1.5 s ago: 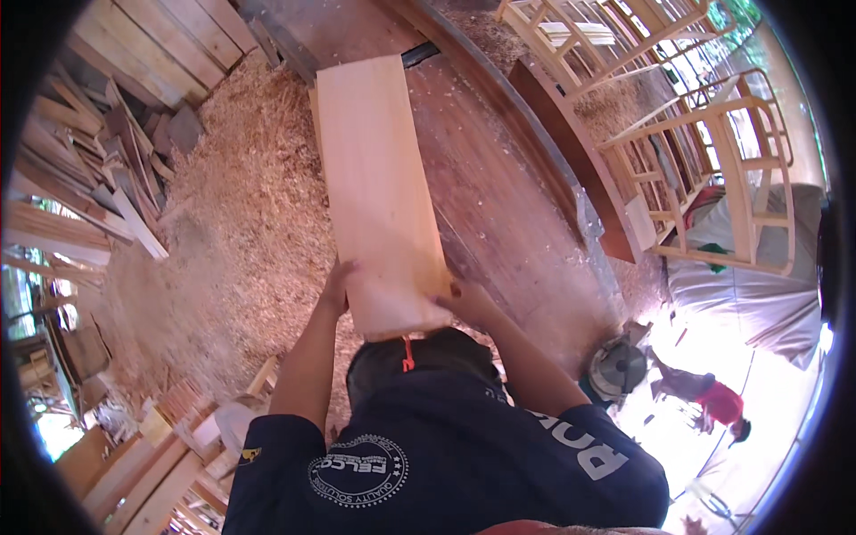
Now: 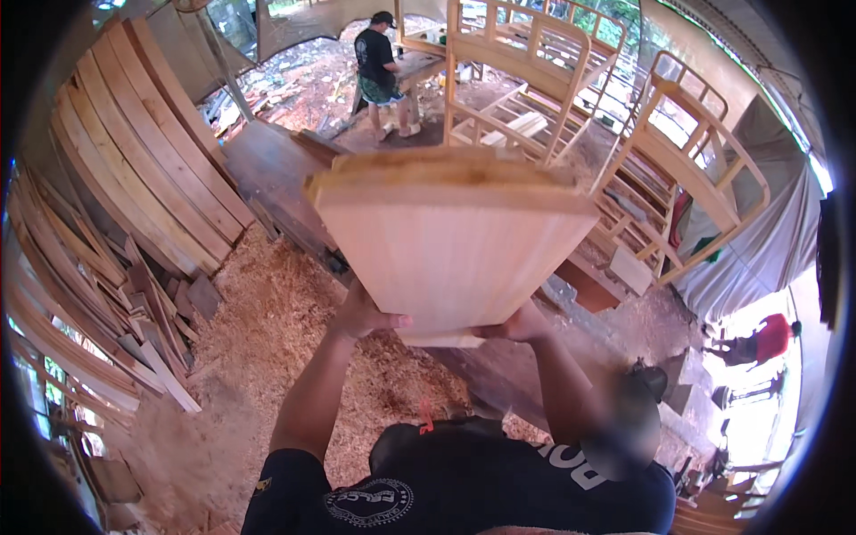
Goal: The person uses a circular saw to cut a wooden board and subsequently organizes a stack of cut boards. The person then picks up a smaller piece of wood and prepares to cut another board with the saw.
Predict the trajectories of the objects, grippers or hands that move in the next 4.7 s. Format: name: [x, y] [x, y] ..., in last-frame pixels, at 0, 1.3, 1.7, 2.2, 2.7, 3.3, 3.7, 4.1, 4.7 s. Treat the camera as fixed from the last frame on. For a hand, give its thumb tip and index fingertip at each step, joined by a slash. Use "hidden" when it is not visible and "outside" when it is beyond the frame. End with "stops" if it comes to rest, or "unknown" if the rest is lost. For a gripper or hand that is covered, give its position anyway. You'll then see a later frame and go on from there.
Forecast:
stack of wide pale wooden boards: [448, 241] [453, 259] [453, 256] [449, 256] [439, 259] [454, 252] [471, 243] [383, 296] [170, 424]
left hand: [406, 322]/[400, 271] [427, 331]/[426, 309] [427, 332]/[424, 300] [426, 333]/[424, 301] [420, 330]/[414, 294] [426, 336]/[420, 301] [441, 324]/[418, 260] [346, 336]/[343, 304] [176, 465]/[176, 439]
right hand: [477, 334]/[480, 279] [510, 285]/[495, 282] [513, 281]/[496, 276] [505, 283]/[491, 276] [494, 276]/[485, 272] [508, 336]/[494, 299] [495, 327]/[486, 298] [441, 329]/[437, 292] [205, 434]/[201, 399]

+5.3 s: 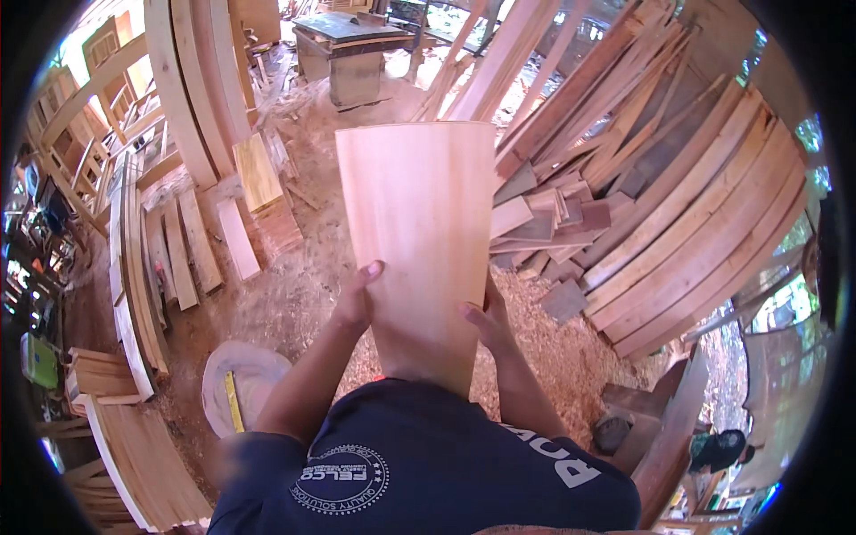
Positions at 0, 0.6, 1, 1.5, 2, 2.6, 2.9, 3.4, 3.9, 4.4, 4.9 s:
stack of wide pale wooden boards: [421, 254] [341, 188] [291, 196] [275, 216] [263, 191] [258, 156] [258, 157] [263, 165] [278, 178] [290, 184] [286, 182]
left hand: [378, 264]/[395, 259] [309, 185]/[318, 190] [260, 181]/[272, 187] [245, 204]/[257, 211] [242, 194]/[252, 199] [241, 156]/[241, 162] [242, 158]/[239, 168] [242, 157]/[246, 168] [256, 175]/[252, 193] [264, 233]/[285, 230] [257, 232]/[273, 226]
right hand: [461, 308]/[478, 258] [370, 185]/[366, 183] [302, 176]/[307, 186] [280, 190]/[283, 206] [272, 167]/[274, 179] [264, 136]/[267, 145] [263, 135]/[266, 144] [272, 146]/[280, 159] [297, 167]/[303, 182] [291, 167]/[295, 184] [287, 166]/[292, 182]

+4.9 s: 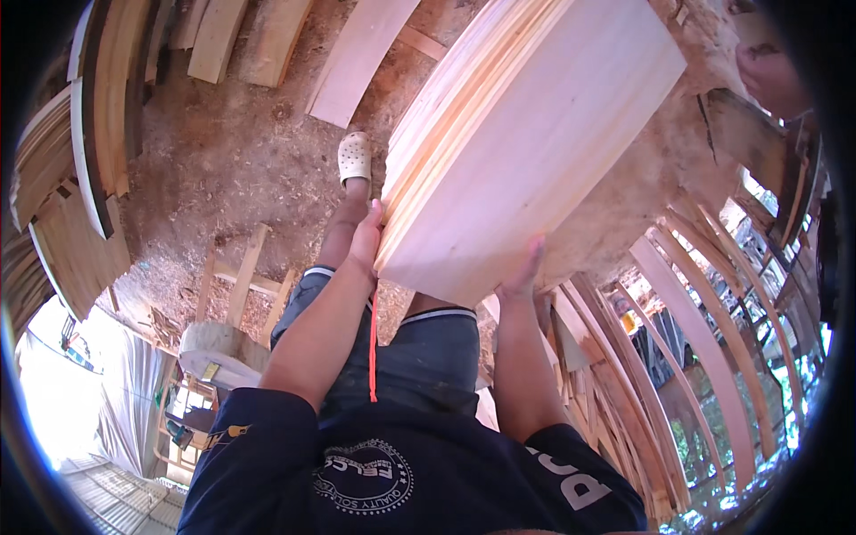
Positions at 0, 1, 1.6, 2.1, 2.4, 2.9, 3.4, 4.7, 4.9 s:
stack of wide pale wooden boards: [528, 154] [533, 151] [541, 142] [536, 128] [538, 127] [540, 123] [534, 113] [523, 66] [523, 68]
left hand: [374, 198]/[409, 207] [395, 163]/[400, 175] [365, 189]/[395, 198] [377, 217]/[411, 196] [374, 207]/[410, 186] [376, 192]/[413, 172] [367, 96]/[373, 111] outside outside
right hand: [544, 235]/[518, 212] [515, 228]/[487, 215] [603, 178]/[586, 179] outside outside outside [678, 73]/[652, 77] [634, 53]/[598, 35] [617, 54]/[580, 34]

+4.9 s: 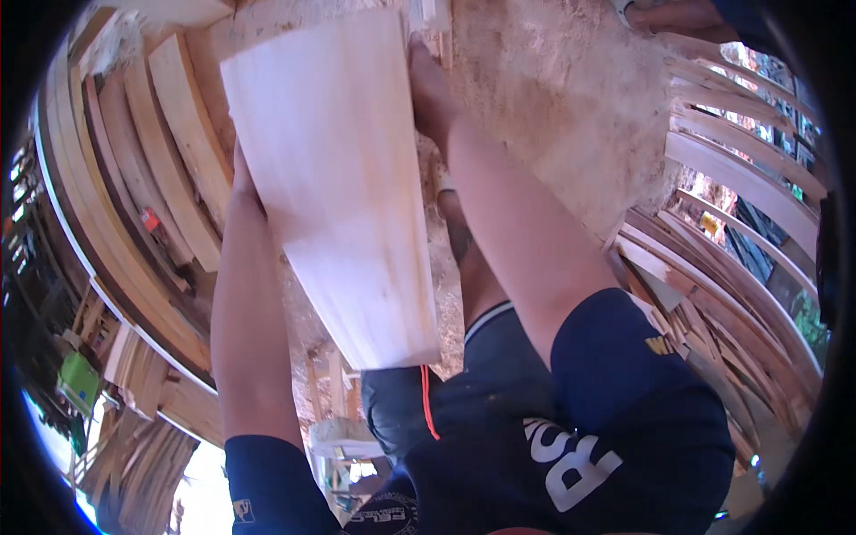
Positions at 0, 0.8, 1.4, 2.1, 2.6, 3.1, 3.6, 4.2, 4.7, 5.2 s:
stack of wide pale wooden boards: [341, 181] [391, 216] [397, 209] [381, 215] [389, 190] [379, 188] stops
left hand: [244, 116]/[283, 112] [337, 283]/[364, 275] [346, 295]/[374, 289] [347, 312]/[371, 294] [365, 293]/[375, 285] [327, 378]/[328, 367] [416, 383]/[410, 376] [332, 419]/[328, 405] [324, 416]/[329, 408] [285, 434]/[288, 427]
right hand: [420, 48]/[385, 60] [434, 270]/[417, 266] [447, 287]/[425, 285] [458, 273]/[439, 260] [439, 270]/[459, 250] [432, 323]/[431, 291] [557, 298]/[560, 304] [295, 410]/[296, 395] [264, 349]/[271, 341] [168, 408]/[169, 403]

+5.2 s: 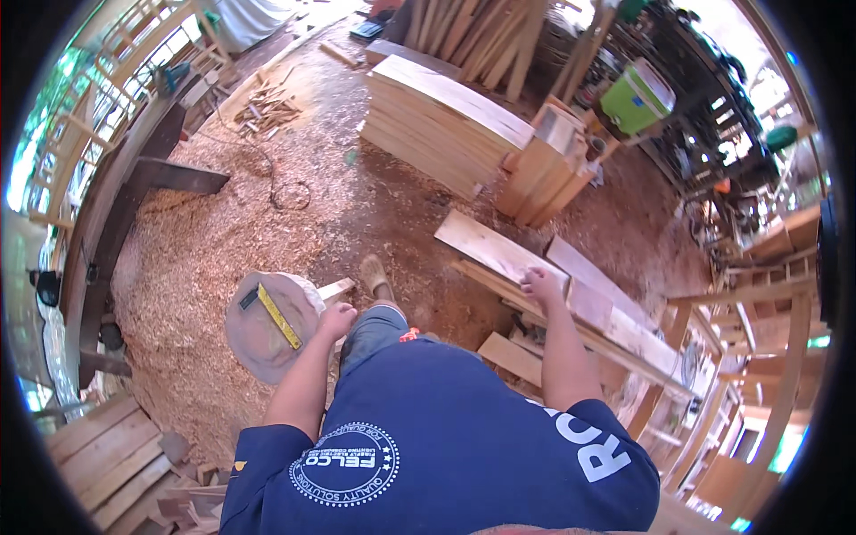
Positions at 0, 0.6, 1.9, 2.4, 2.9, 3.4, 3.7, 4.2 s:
left hand: [357, 313]/[356, 313] [297, 197]/[295, 204] [238, 94]/[239, 98] [330, 31]/[331, 34] [369, 24]/[368, 28] [457, 28]/[457, 30] [481, 48]/[485, 54] [541, 81]/[549, 96]
right hand: [528, 275]/[525, 277] [456, 218]/[457, 225] [349, 78]/[350, 85] [380, 64]/[379, 69] [393, 76]/[389, 82] [396, 68]/[391, 70] [420, 83]/[417, 84] [416, 77]/[412, 80]

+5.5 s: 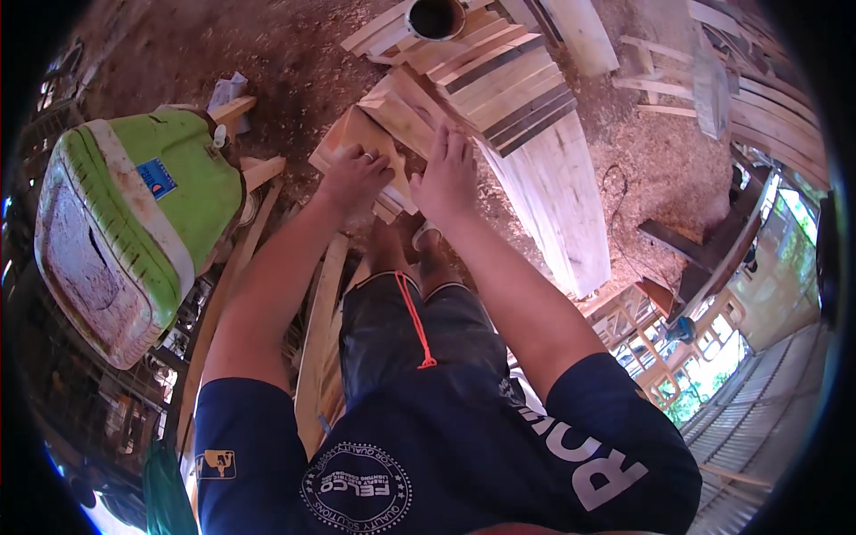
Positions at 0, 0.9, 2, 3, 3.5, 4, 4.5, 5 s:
bundle of short wooden boards: [358, 160] [352, 163] [392, 176] [496, 243] [516, 268] [517, 254] [582, 241] [650, 234]
bundle of short wooden boards: [408, 120] [400, 128] [509, 345] [499, 373] [523, 370] [565, 360] [623, 296] [663, 238]
left hand: [369, 193]/[386, 172] [357, 205]/[377, 184] [400, 221]/[416, 189] [543, 304]/[547, 283] [553, 327]/[557, 309] [551, 293]/[546, 281] [617, 278]/[609, 270] [684, 281]/[688, 260]
right hand: [419, 175]/[448, 125] [420, 174]/[443, 131] [521, 393]/[532, 396] [513, 406]/[517, 410] [543, 402]/[543, 405] [581, 378]/[584, 381] [642, 321]/[643, 324] [683, 269]/[683, 271]

